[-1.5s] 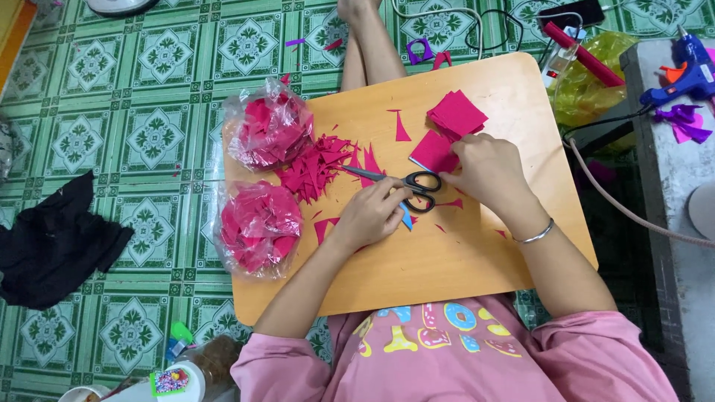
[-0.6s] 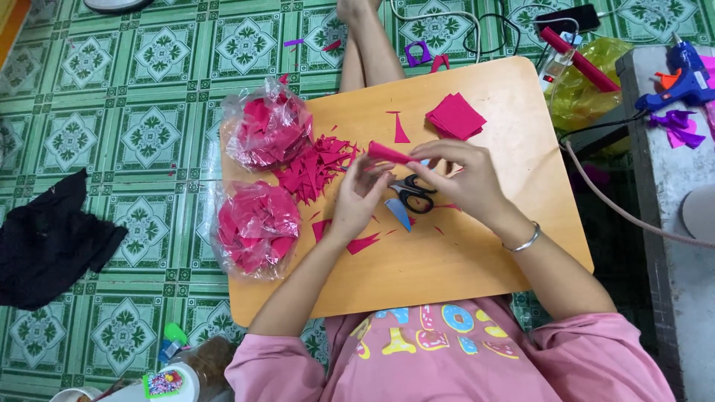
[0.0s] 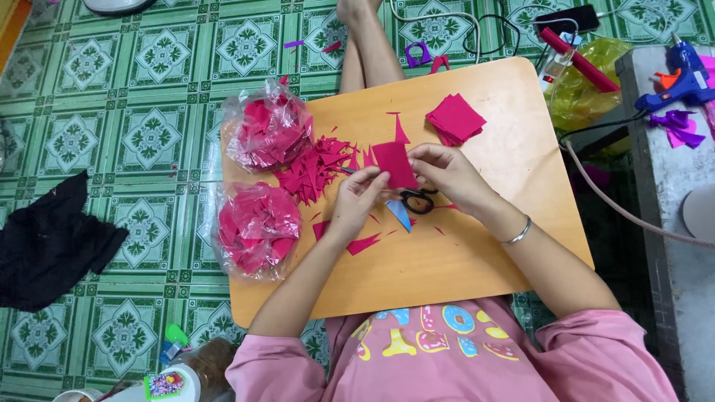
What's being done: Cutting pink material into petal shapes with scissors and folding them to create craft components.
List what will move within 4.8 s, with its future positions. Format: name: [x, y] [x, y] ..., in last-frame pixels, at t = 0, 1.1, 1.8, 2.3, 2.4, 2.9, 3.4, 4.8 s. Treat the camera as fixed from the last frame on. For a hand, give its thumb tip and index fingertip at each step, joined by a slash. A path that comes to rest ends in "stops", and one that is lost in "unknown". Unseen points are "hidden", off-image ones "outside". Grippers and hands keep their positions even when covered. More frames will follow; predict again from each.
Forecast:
pink fabric piece: [394, 164] [403, 166] [403, 163] [402, 168] [401, 172] [402, 171] [399, 171] [390, 181]
left hand: [386, 174]/[388, 173] [389, 175]/[388, 158] [390, 175]/[390, 165] [393, 174]/[391, 168] [393, 176]/[391, 170] [394, 177]/[392, 171] [393, 175]/[391, 170] [396, 182]/[392, 178]
right hand: [412, 163]/[405, 159] [406, 166]/[408, 162] [408, 163]/[409, 161] [405, 167]/[410, 170] [403, 173]/[409, 173] [402, 173]/[407, 173] [398, 177]/[401, 171] [403, 188]/[403, 184]

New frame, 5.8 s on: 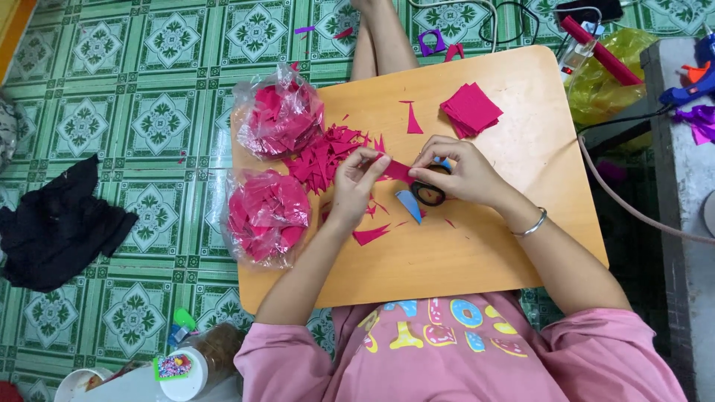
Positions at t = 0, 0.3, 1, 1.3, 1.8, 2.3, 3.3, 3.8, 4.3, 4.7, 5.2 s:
pink fabric piece: [395, 170] [407, 163] [409, 172] [409, 174] [379, 154] [410, 171] [372, 138] [384, 145] [409, 166] [412, 156] [409, 154]
blue petal template: [409, 204] [409, 204] [409, 204] [409, 204] [409, 204] [409, 204] [409, 202] [414, 177] [411, 165] [413, 157] [412, 157]
left hand: [387, 162]/[382, 162] [391, 163]/[391, 160] [405, 172]/[406, 167] [404, 173]/[408, 171] [367, 153]/[371, 150] [402, 169]/[401, 166] [366, 145]/[368, 131] [373, 152]/[378, 136] [400, 168]/[408, 150] [407, 171]/[404, 150] [399, 168]/[396, 143]
right hand: [415, 175]/[417, 173] [424, 160]/[426, 156] [414, 173]/[416, 167] [412, 174]/[414, 172] [441, 146]/[441, 144] [423, 164]/[425, 163] [406, 208]/[410, 183] [417, 174]/[421, 162] [412, 164]/[428, 122] [416, 156]/[425, 138] [414, 160]/[414, 142]

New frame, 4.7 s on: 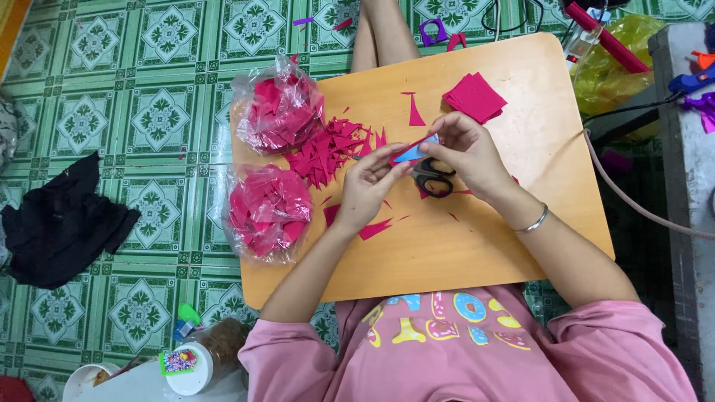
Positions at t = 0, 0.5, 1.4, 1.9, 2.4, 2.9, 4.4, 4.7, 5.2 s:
pink fabric piece: [413, 150] [410, 148] [413, 154] [411, 155] [410, 154] [411, 198] [363, 130] [358, 127] [344, 123]
blue petal template: [414, 151] [414, 151] [415, 150] [414, 149] [413, 149] [413, 188] [356, 133] [349, 129] [334, 126]
black-handled scissors: [418, 174] [418, 174] [418, 174] [418, 174] [418, 174] [418, 174] [418, 156] [413, 142] [383, 178]
left hand: [408, 166]/[405, 144] [400, 163]/[397, 137] [398, 161]/[399, 146] [395, 159]/[396, 145] [396, 160]/[397, 145] [410, 189]/[411, 179] [357, 135]/[346, 133] [349, 132]/[340, 133] [331, 128]/[322, 132]
right hand: [418, 150]/[427, 132] [415, 154]/[415, 136] [412, 154]/[417, 135] [424, 146]/[425, 132] [425, 147]/[426, 132] [428, 185]/[421, 173] [448, 187]/[455, 165] [434, 166]/[433, 153] [398, 198]/[408, 194]

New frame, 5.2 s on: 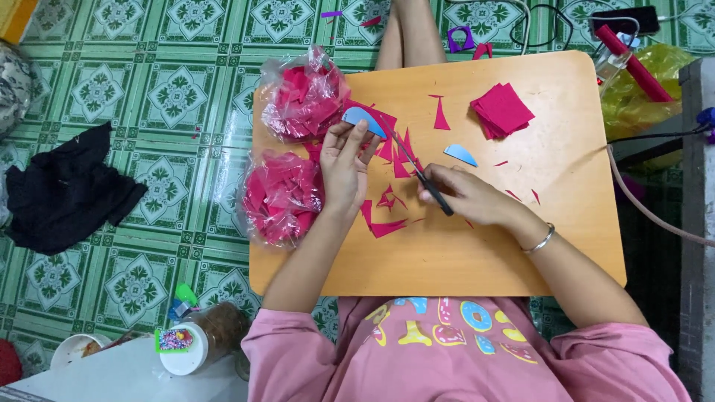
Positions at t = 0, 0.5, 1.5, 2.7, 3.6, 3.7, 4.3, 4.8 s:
blue petal template: [365, 121] [365, 122] [365, 121] [365, 121] [379, 128] stops
left hand: [360, 123]/[351, 126] [360, 125]/[351, 127] [360, 123]/[351, 127] [360, 123]/[351, 127] [377, 129]/[366, 131] stops

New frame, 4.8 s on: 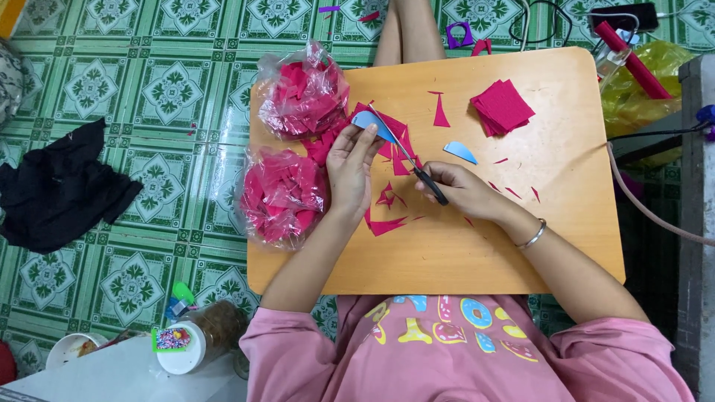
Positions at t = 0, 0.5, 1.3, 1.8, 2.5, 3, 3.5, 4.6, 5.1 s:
pink fabric piece: [380, 122] [378, 124] [391, 135] [390, 134] [388, 134] [393, 139] [404, 146] [405, 151] [407, 153]
blue petal template: [374, 124] [373, 126] [391, 134] [391, 133] [388, 133] [394, 138] [405, 146] [407, 151] [409, 153]
black-handled scissors: [416, 169] [415, 169] [424, 164] [422, 165] [422, 162] [436, 160] [438, 163] [445, 163] [448, 163]
left hand: [373, 127]/[367, 124] [372, 128]/[366, 122] [391, 137]/[385, 127] [390, 136]/[384, 129] [388, 136]/[382, 129] [396, 140]/[390, 132] [406, 148]/[401, 138] [408, 153]/[403, 141] [410, 156]/[405, 144]
right hand: [420, 186]/[429, 196] [418, 186]/[427, 194] [427, 182]/[432, 189] [427, 180]/[432, 187] [425, 179]/[435, 188] [444, 178]/[447, 185] [445, 181]/[448, 185] [456, 182]/[464, 185] [460, 181]/[470, 184]

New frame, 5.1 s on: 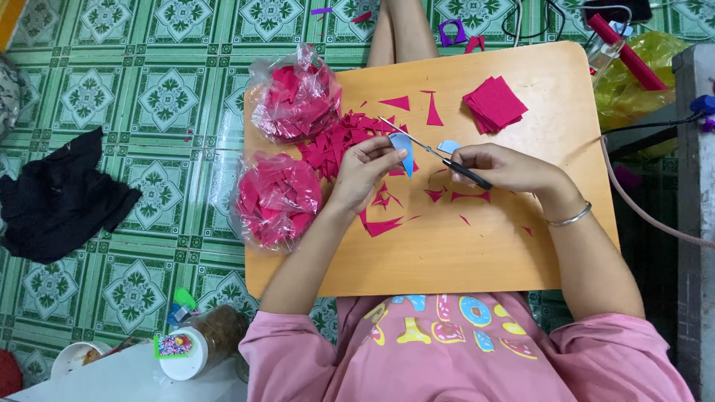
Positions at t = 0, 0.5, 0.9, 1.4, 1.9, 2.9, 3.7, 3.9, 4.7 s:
pink fabric piece: [401, 151] [402, 152] [407, 158] [407, 162] [410, 164] [418, 179] [417, 176] [417, 176] [417, 184]
blue petal template: [403, 151] [405, 152] [410, 160] [411, 163] [413, 165] [421, 179] [420, 176] [419, 177] [420, 184]
black-handled scissors: [442, 160] [447, 160] [448, 163] [448, 165] [454, 166] [468, 173] [466, 172] [468, 171] [470, 176]
left hand: [404, 154]/[399, 141] [406, 156]/[401, 143] [411, 163]/[407, 149] [412, 164]/[408, 150] [413, 168]/[410, 152] [414, 184]/[417, 169] [414, 180]/[417, 167] [414, 182]/[417, 167] [413, 187]/[417, 176]
right hand: [455, 178]/[465, 180] [461, 181]/[468, 183] [464, 184]/[473, 184] [464, 185]/[473, 186] [470, 184]/[474, 188] [492, 188]/[489, 197] [489, 188]/[487, 195] [490, 188]/[488, 196] [493, 191]/[493, 198]

